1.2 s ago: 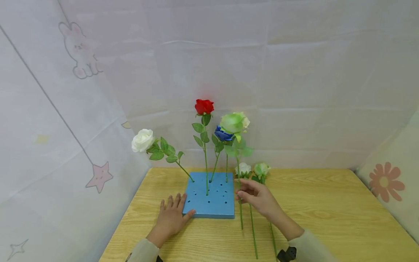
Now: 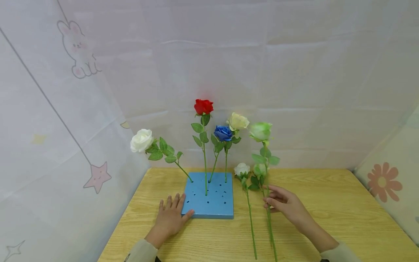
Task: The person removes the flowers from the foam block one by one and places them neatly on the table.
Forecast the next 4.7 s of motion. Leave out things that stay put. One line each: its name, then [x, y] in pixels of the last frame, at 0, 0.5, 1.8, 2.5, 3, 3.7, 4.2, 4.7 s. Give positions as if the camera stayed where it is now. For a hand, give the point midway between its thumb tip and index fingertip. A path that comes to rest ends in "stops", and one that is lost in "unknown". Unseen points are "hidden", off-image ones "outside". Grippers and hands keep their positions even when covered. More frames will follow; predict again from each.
light green rose: [266, 166] [272, 172] [282, 186] [285, 194] stops
right hand: [262, 193] [269, 198] [279, 207] [283, 212] [282, 212] [281, 210] [278, 202] [269, 195]

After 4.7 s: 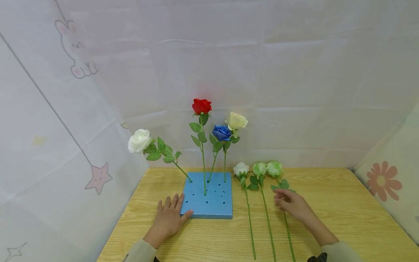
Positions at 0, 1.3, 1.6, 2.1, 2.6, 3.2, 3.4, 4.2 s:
right hand: [268, 195] [251, 188] [248, 187] [240, 183] [231, 180] [220, 177] [216, 176] [202, 174]

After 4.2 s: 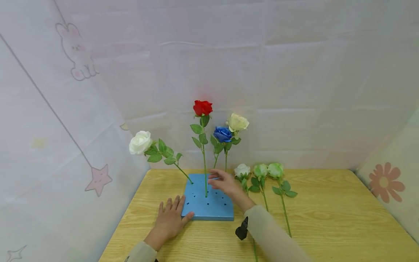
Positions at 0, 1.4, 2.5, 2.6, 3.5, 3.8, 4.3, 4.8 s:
red rose: [204, 151] [203, 150] [210, 143] [212, 144] [234, 152] [243, 155] [253, 159] [263, 166]
right hand: [203, 175] [197, 176] [202, 172] [204, 173] [228, 181] [237, 184] [247, 187] [256, 192]

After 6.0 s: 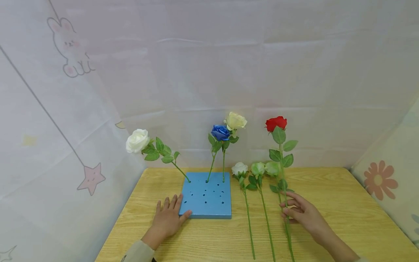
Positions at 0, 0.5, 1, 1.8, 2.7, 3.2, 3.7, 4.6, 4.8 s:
red rose: [283, 178] [294, 186] [304, 196] [310, 205] [307, 206] [306, 208] [309, 201] stops
right hand: [279, 200] [291, 205] [300, 213] [307, 221] [305, 227] [309, 226] [310, 217] [287, 198] [281, 195]

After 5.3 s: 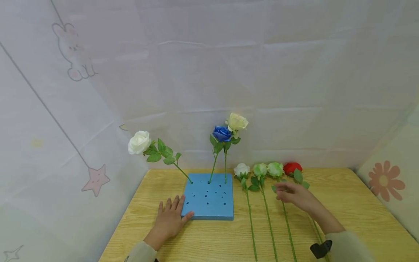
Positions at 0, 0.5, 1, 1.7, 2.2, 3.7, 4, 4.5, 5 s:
right hand: [270, 188] [259, 180] [248, 174] [237, 168] [229, 165] [219, 166] [220, 166] [220, 165] [220, 163]

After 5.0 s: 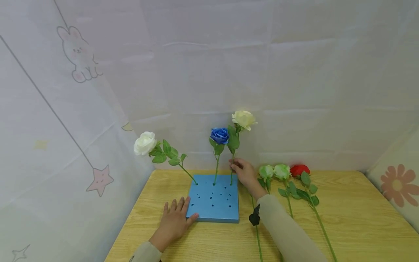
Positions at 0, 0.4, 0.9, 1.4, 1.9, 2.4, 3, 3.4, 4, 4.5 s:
cream yellow rose: [234, 148] [240, 146] [252, 149] [263, 157] [275, 166] [289, 176] [305, 185] [315, 189] [333, 196] [340, 202]
right hand: [225, 164] [230, 161] [241, 165] [254, 172] [264, 181] [279, 191] [297, 199] [308, 202] [324, 208] [336, 212]

